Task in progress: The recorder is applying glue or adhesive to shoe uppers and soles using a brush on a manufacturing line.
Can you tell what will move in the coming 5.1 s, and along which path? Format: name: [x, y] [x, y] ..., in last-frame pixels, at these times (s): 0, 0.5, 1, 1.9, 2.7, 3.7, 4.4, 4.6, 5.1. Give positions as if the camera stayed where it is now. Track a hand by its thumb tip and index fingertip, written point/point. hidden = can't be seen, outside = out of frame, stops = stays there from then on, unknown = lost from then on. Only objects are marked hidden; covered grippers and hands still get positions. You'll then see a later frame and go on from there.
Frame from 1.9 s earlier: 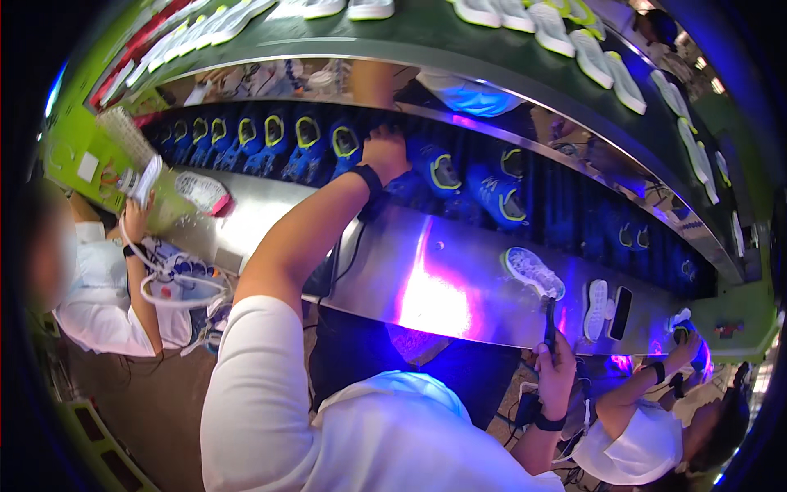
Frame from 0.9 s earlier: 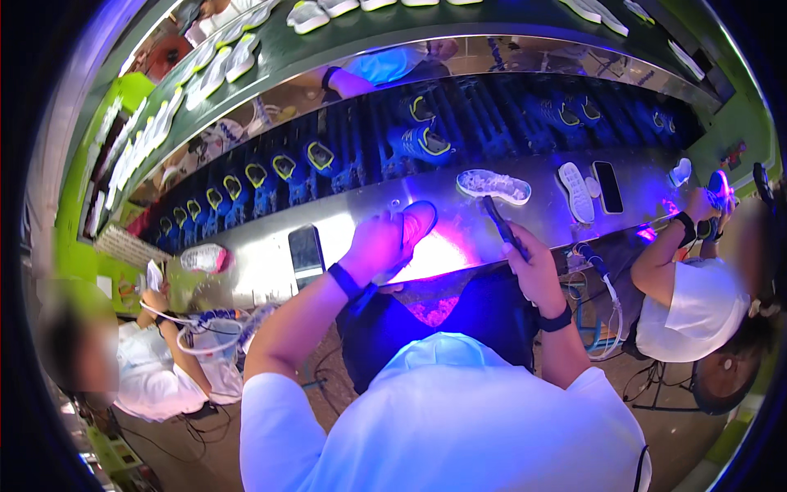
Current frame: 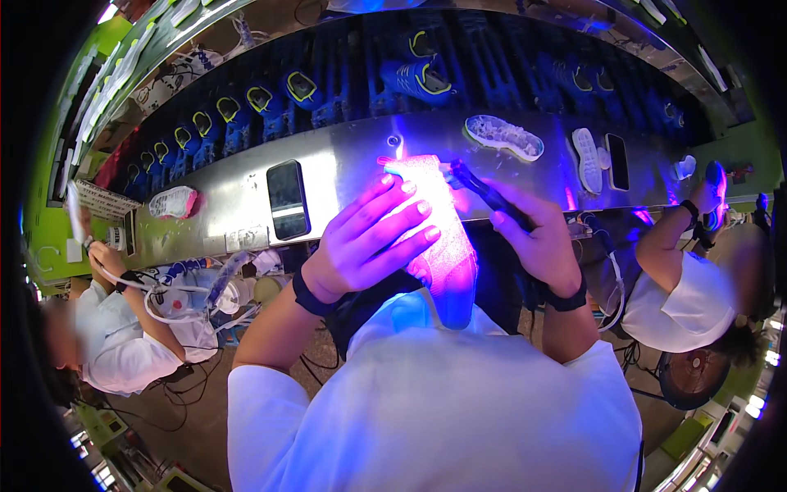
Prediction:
black-handled glue brush: [488, 194] [521, 239] [498, 229] [509, 222] [485, 199] [506, 231] [477, 195] [488, 198] [497, 201]
blue shoe upper with lime collar: [437, 236] [457, 214] [425, 214] [432, 211] [424, 217] [420, 206] [407, 211] [421, 211] [431, 213]
left hand: [414, 241]/[437, 229] [439, 223]/[463, 209] [394, 222]/[421, 195] [414, 237]/[419, 191] [432, 250]/[431, 211] [427, 201]/[420, 184] [387, 201]/[415, 204] [396, 202]/[437, 219] [407, 194]/[439, 190]
right hand: [499, 214]/[494, 177] [525, 257]/[517, 227] [505, 250]/[494, 217] [521, 242]/[514, 212] [493, 223]/[486, 191] [518, 252]/[505, 222] [498, 214]/[484, 184] [507, 217]/[493, 187] [500, 217]/[496, 189]

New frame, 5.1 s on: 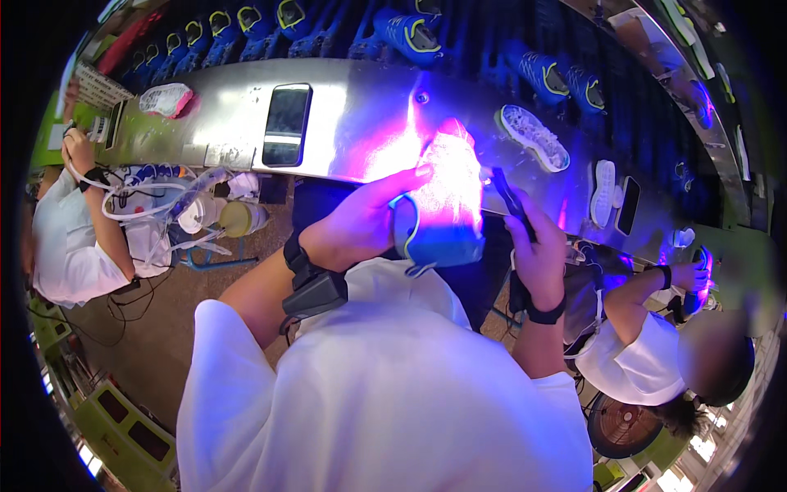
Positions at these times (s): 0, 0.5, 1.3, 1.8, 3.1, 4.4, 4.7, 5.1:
black-handled glue brush: [512, 203] [541, 197] [539, 174] [548, 197] [569, 206] [561, 212] [545, 218] [544, 234]
blue shoe upper with lime collar: [445, 197] [354, 30] [316, 20] [316, 20] hidden hidden hidden hidden
blue shoe upper with lime collar: [408, 36] [408, 36] [384, 34] [394, 44] [518, 67] stops
blue shoe upper with lime collar: hidden hidden hidden hidden hidden [513, 241] [507, 227] [511, 212]
left hand: [425, 168]/[458, 172] [362, 22]/[341, 31] [427, 60]/[412, 26] [414, 43]/[390, 28] [421, 7]/[418, 3] [484, 234]/[521, 233] [481, 224]/[515, 220] [482, 214]/[515, 206]
right hand: [508, 221]/[515, 191] [532, 221]/[539, 195] [536, 199]/[544, 179] [544, 221]/[551, 204] [561, 231]/[567, 214] [561, 239]/[571, 208] [545, 242]/[553, 212] [546, 258]/[544, 231]

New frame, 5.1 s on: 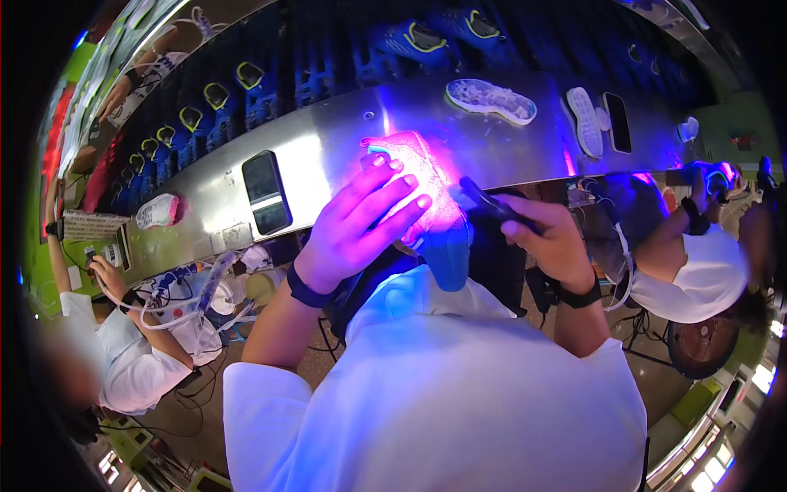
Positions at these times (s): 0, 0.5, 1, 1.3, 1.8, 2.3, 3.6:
black-handled glue brush: [496, 207] [503, 208] [496, 223] [490, 209] [495, 174] [480, 169] [499, 209]
blue shoe upper with lime collar: [430, 207] [422, 192] [414, 196] [400, 204] [419, 198] [413, 200] [405, 195]
left hand: [405, 220]/[426, 199] [393, 215]/[416, 172] [382, 223]/[391, 174] [379, 230]/[378, 182] [417, 247]/[402, 190] [416, 239]/[414, 201] [387, 182]/[402, 188]
right hand: [506, 233]/[495, 203] [508, 229]/[499, 196] [500, 247]/[495, 216] [508, 231]/[494, 196] [504, 201]/[498, 172] [492, 195]/[481, 160] [517, 230]/[505, 194]

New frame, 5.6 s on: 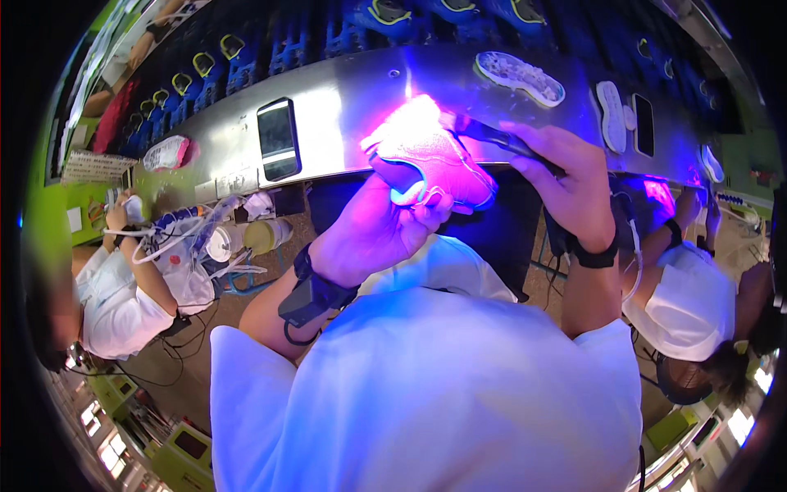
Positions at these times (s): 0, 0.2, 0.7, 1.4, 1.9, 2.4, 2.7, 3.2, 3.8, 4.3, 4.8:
black-handled glue brush: [498, 138] [508, 168] [524, 159] [535, 167] [543, 165] [507, 186] [516, 202] [534, 201] [541, 132] [565, 143] [541, 121]
blue shoe upper with lime collar: [430, 157] [432, 150] [402, 145] [410, 148] [376, 126] [415, 161] [419, 162] [429, 149] [352, 54] [356, 41] [356, 41]
left hand: [401, 148]/[453, 179] [395, 153]/[442, 164] [377, 161]/[367, 110] [407, 163]/[428, 144] [354, 157]/[306, 110] [386, 175]/[411, 168] [397, 182]/[421, 155] [405, 170]/[415, 126] [329, 69]/[297, 45] [267, 31]/[260, 35] [356, 7]/[341, 16]
right hand: [519, 164]/[507, 125] [517, 184]/[507, 151] [535, 187]/[536, 145] [547, 203]/[548, 158] [547, 194]/[548, 149] [531, 215]/[524, 169] [533, 231]/[527, 192] [544, 223]/[541, 187] [544, 162]/[544, 136] [567, 174]/[568, 152] [541, 149]/[545, 129]

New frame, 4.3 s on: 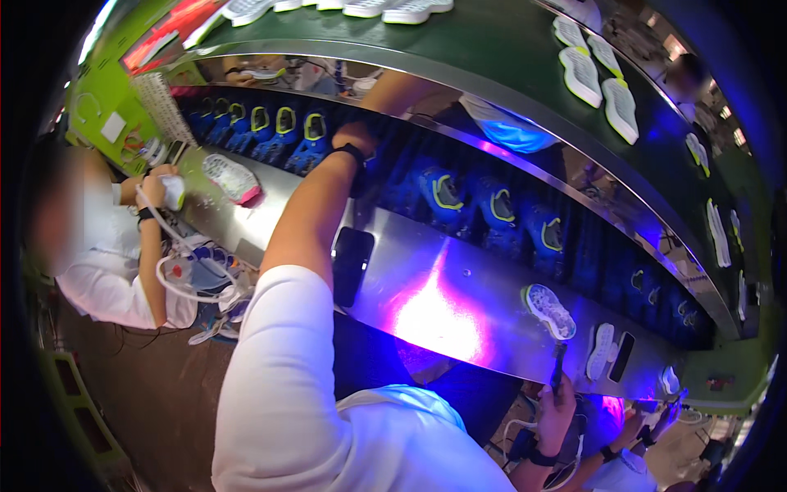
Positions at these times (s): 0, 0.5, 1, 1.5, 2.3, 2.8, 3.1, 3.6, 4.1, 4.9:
black-handled glue brush: [558, 367] [549, 345] [559, 363] [553, 365] [546, 372] [530, 402] [538, 392] [528, 398] [526, 392] [542, 375]
blue shoe upper with lime collar: hidden hidden hidden [470, 196] [494, 395] [504, 375] [512, 373] [499, 360] [482, 357] [501, 368]
left hand: [381, 137]/[372, 134] [464, 177]/[446, 174] [461, 155]/[459, 138] [479, 192]/[468, 193] [479, 390]/[500, 396] [486, 374]/[511, 377] [490, 366]/[521, 368] [465, 356]/[509, 341] [452, 359]/[484, 335] [489, 398]/[499, 367]
right hand: [549, 389]/[557, 373] [539, 366]/[548, 351] [548, 378]/[558, 364] [543, 384]/[556, 366] [541, 390]/[555, 365] [526, 417]/[532, 394] [534, 409]/[540, 388] [522, 414]/[525, 390] [528, 412]/[536, 387] [540, 392]/[546, 370]

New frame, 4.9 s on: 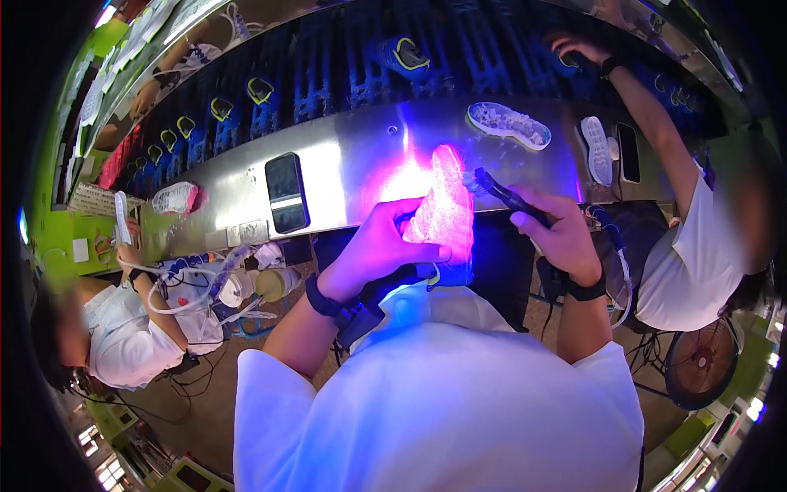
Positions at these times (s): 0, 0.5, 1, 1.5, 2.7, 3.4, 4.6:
black-handled glue brush: [508, 197] [491, 211] [510, 239] [503, 211] [502, 219] [527, 234] [546, 174]
blue shoe upper with lime collar: [445, 212] [428, 220] [426, 201] [431, 209] [429, 201] [434, 217] hidden
left hand: [448, 254]/[446, 212] [434, 237]/[430, 213] [431, 206]/[427, 188] [405, 190]/[429, 204] [401, 200]/[441, 203] [410, 225]/[438, 225] [290, 70]/[278, 75]
right hand: [517, 219]/[510, 189] [499, 237]/[491, 202] [520, 264]/[509, 234] [522, 231]/[512, 197] [503, 232]/[497, 200] [537, 259]/[537, 222] [548, 205]/[552, 177]

